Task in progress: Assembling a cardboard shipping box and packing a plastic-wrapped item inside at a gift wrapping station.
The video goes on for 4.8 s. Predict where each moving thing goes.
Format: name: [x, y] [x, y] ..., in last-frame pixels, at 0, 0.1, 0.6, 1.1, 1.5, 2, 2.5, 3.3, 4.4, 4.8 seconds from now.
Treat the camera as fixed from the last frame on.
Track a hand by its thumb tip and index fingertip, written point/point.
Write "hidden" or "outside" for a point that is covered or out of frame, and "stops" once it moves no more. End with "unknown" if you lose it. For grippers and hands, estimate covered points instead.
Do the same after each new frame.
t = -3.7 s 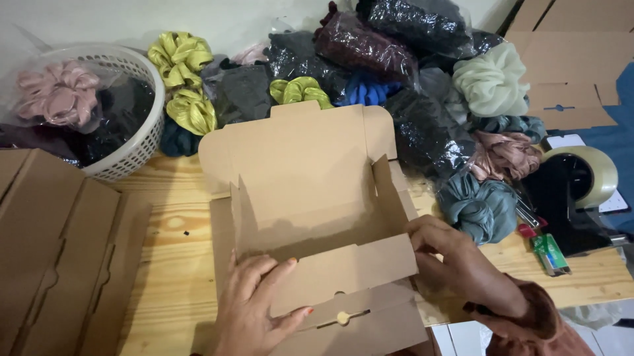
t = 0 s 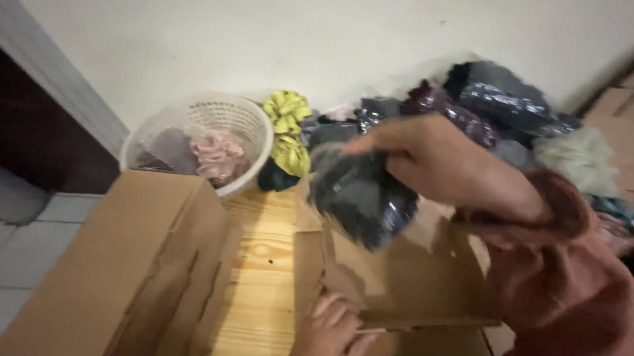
brown cardboard mailer box: [396, 269] [400, 275] [409, 277] [409, 275] [409, 275] [409, 275] [400, 271] [404, 274] [412, 280] [413, 282]
plastic-wrapped black fabric bundle: [363, 196] [397, 249] [425, 303] [428, 305] [428, 301] [433, 299] [440, 305] [438, 303] [442, 308] [446, 309]
left hand: [380, 333]/[356, 327] [381, 335]/[357, 330] [388, 339]/[363, 333] [403, 333]/[401, 292] [414, 315]/[400, 289] [413, 312]/[414, 278] [408, 310]/[408, 277] [404, 310]/[405, 277] [405, 312]/[405, 283] [406, 312]/[406, 283]
right hand: [390, 159]/[349, 154] [419, 208]/[380, 201] [425, 311]/[404, 255] [423, 319]/[416, 259] [425, 316]/[427, 263] [430, 319]/[418, 272] [479, 245]/[479, 246] [480, 246]/[468, 233] [478, 256]/[485, 255] [495, 267]/[480, 256]

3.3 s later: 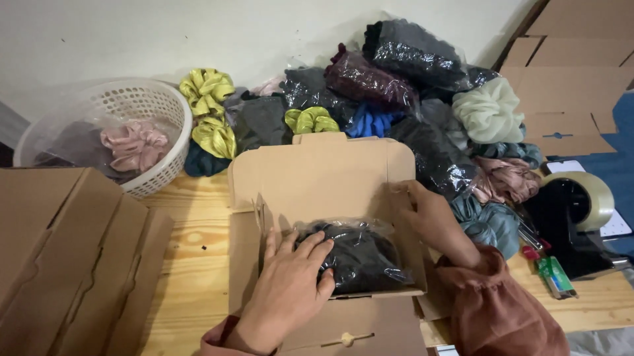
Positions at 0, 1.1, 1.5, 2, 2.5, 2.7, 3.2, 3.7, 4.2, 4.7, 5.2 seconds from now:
brown cardboard mailer box: [335, 237] [342, 241] [344, 243] [346, 243] [345, 247] [345, 247] [342, 254] [317, 255] [315, 258] [315, 265] [313, 267]
plastic-wrapped black fabric bundle: [349, 257] [355, 262] [357, 263] [358, 264] [356, 267] [357, 267] [343, 271] [317, 271] [315, 271] [318, 278] [319, 282]
left hand: [329, 270]/[331, 240] [330, 271]/[333, 245] [330, 272]/[334, 245] [331, 273]/[334, 245] [333, 275]/[334, 247] [333, 276]/[334, 248] [314, 264]/[305, 233] [241, 252]/[235, 257] [242, 260]/[251, 249] [299, 293]/[287, 253] [319, 291]/[307, 243]
right hand: [403, 201]/[394, 190] [403, 210]/[409, 208] [418, 218]/[406, 210] [421, 218]/[409, 214] [381, 234]/[362, 222] [384, 233]/[373, 214] [366, 292]/[352, 249] [345, 284]/[324, 244] [345, 282]/[323, 244] [344, 285]/[322, 249] [334, 298]/[321, 250]

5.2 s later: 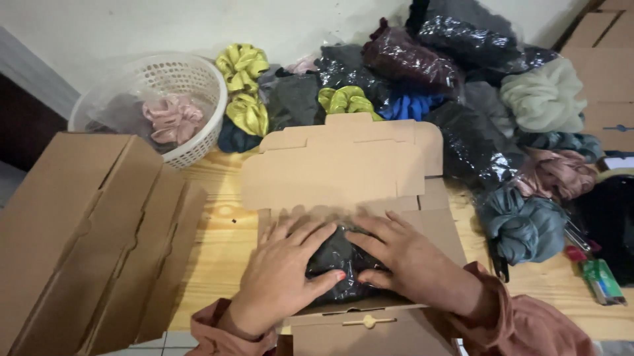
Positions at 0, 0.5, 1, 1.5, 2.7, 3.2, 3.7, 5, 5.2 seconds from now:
brown cardboard mailer box: [339, 249] [340, 247] [341, 239] [340, 239] [351, 264] [349, 265] [350, 260] [357, 259] [359, 257]
plastic-wrapped black fabric bundle: [345, 264] [352, 263] [356, 265] [355, 264] [350, 280] [339, 288] [326, 282] stops
left hand: [343, 274]/[333, 226] [345, 273]/[341, 227] [343, 274]/[345, 234] [342, 272]/[343, 234] [339, 277]/[311, 262] [340, 271]/[322, 250] [245, 241]/[225, 213] [273, 251]/[273, 238] [274, 249]/[272, 234]
right hand: [358, 281]/[348, 233] [384, 254]/[381, 221] [428, 170]/[422, 156] [414, 166]/[420, 171] [427, 264]/[430, 233] [341, 282]/[344, 250] [345, 242]/[328, 232] [287, 240]/[271, 237] [298, 230]/[271, 226]

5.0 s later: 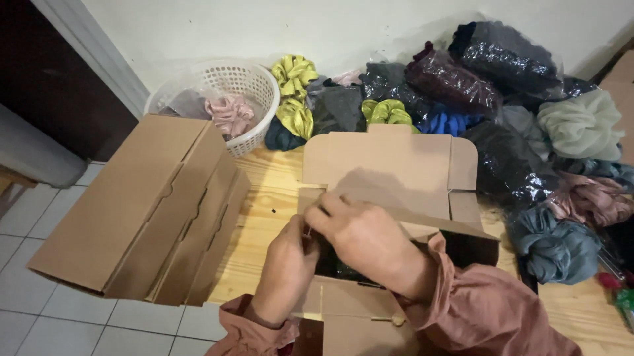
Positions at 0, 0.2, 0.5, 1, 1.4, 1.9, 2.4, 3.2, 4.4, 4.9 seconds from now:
brown cardboard mailer box: [391, 255] [394, 253] [395, 253] [398, 247] [401, 248] [404, 247] [404, 246] [400, 247] [399, 245] [400, 221]
left hand: [310, 241]/[311, 230] [311, 239]/[309, 227] [309, 239]/[307, 226] [330, 257]/[320, 204] [324, 258]/[336, 217] [341, 267]/[348, 233] [351, 266]/[348, 241] [362, 273]/[352, 238] [362, 273]/[353, 240] [360, 247]/[368, 224]
right hand: [331, 228]/[318, 222] [342, 221]/[319, 213] [347, 215]/[322, 205] [326, 257]/[315, 211] [429, 311]/[412, 289] [367, 308]/[384, 283] [429, 326]/[422, 295] [433, 291]/[437, 258] [425, 273]/[423, 263] [426, 258]/[418, 248]

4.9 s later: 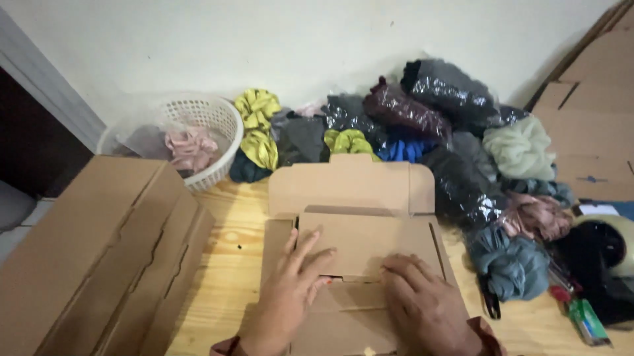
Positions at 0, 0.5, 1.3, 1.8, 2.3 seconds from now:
brown cardboard mailer box: [365, 249] [365, 241] [364, 240] [377, 251] [276, 271]
left hand: [328, 278]/[334, 254] [326, 279]/[345, 249] [324, 255]/[291, 219] [332, 306]/[302, 239] [208, 325]/[199, 316]
right hand: [391, 286]/[382, 276] [384, 287]/[378, 272] [416, 267]/[431, 228] [432, 269]/[440, 231] [333, 251]/[318, 190]

